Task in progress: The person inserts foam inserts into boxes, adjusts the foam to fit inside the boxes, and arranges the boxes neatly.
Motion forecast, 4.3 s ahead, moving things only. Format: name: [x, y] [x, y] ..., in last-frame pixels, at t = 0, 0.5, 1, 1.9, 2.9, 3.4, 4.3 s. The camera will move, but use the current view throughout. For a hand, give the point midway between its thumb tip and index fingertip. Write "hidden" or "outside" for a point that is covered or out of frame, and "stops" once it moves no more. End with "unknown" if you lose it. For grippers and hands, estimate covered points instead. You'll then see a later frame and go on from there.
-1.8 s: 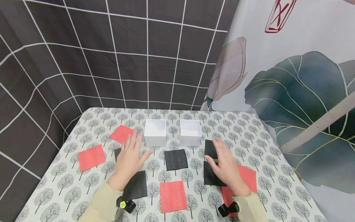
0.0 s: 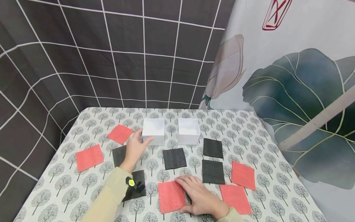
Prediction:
red foam square: [171, 196] [172, 195] [173, 179] [173, 159] [161, 135] [156, 127] [154, 125]
right hand: [178, 196] [177, 196] [180, 181] [180, 161] [168, 139] [163, 131] [160, 130]

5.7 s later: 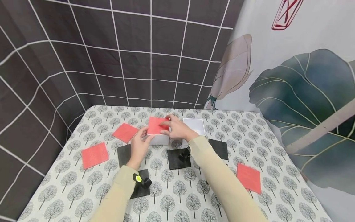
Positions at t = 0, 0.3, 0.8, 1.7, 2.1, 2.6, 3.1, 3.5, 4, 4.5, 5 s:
right hand: [161, 128] [162, 128] [159, 127] [154, 130] [154, 131] [162, 126] [168, 132] [164, 128] [170, 126] [176, 138] [187, 152]

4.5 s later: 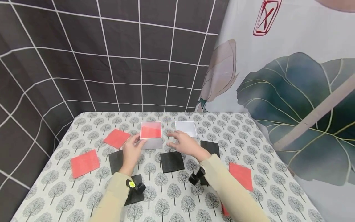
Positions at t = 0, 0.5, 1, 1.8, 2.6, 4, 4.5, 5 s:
red foam square: [225, 211] [225, 211] [225, 211] [225, 211] [234, 202] [235, 194] [222, 179] [201, 163]
right hand: [168, 140] [179, 153] [199, 169] [227, 189] [231, 208] [234, 198] [222, 184] [203, 168]

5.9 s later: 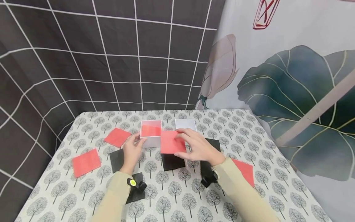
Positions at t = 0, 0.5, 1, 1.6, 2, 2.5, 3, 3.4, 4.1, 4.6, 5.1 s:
red foam square: [173, 142] [161, 132] [153, 127] [151, 128] [151, 128] [149, 128] [150, 128] [149, 129] stops
right hand: [177, 146] [165, 136] [158, 131] [154, 132] [153, 130] [154, 130] [158, 128] [155, 131] [150, 132] [150, 135] [151, 136]

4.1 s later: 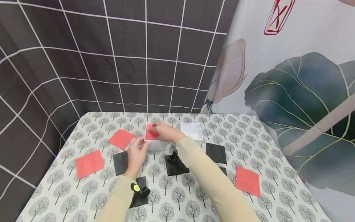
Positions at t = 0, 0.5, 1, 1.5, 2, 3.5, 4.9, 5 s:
right hand: [155, 135] [155, 138] [156, 139] [156, 135] [166, 138] [224, 172] [252, 180] [251, 181]

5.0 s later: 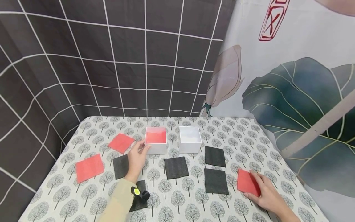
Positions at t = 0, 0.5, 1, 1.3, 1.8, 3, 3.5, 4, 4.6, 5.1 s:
red foam square: [248, 183] [248, 180] [242, 171] [234, 166] [213, 158] [174, 139] [161, 133] [156, 133] stops
right hand: [250, 183] [251, 181] [245, 172] [237, 168] [215, 160] [175, 141] [163, 136] [157, 135] stops

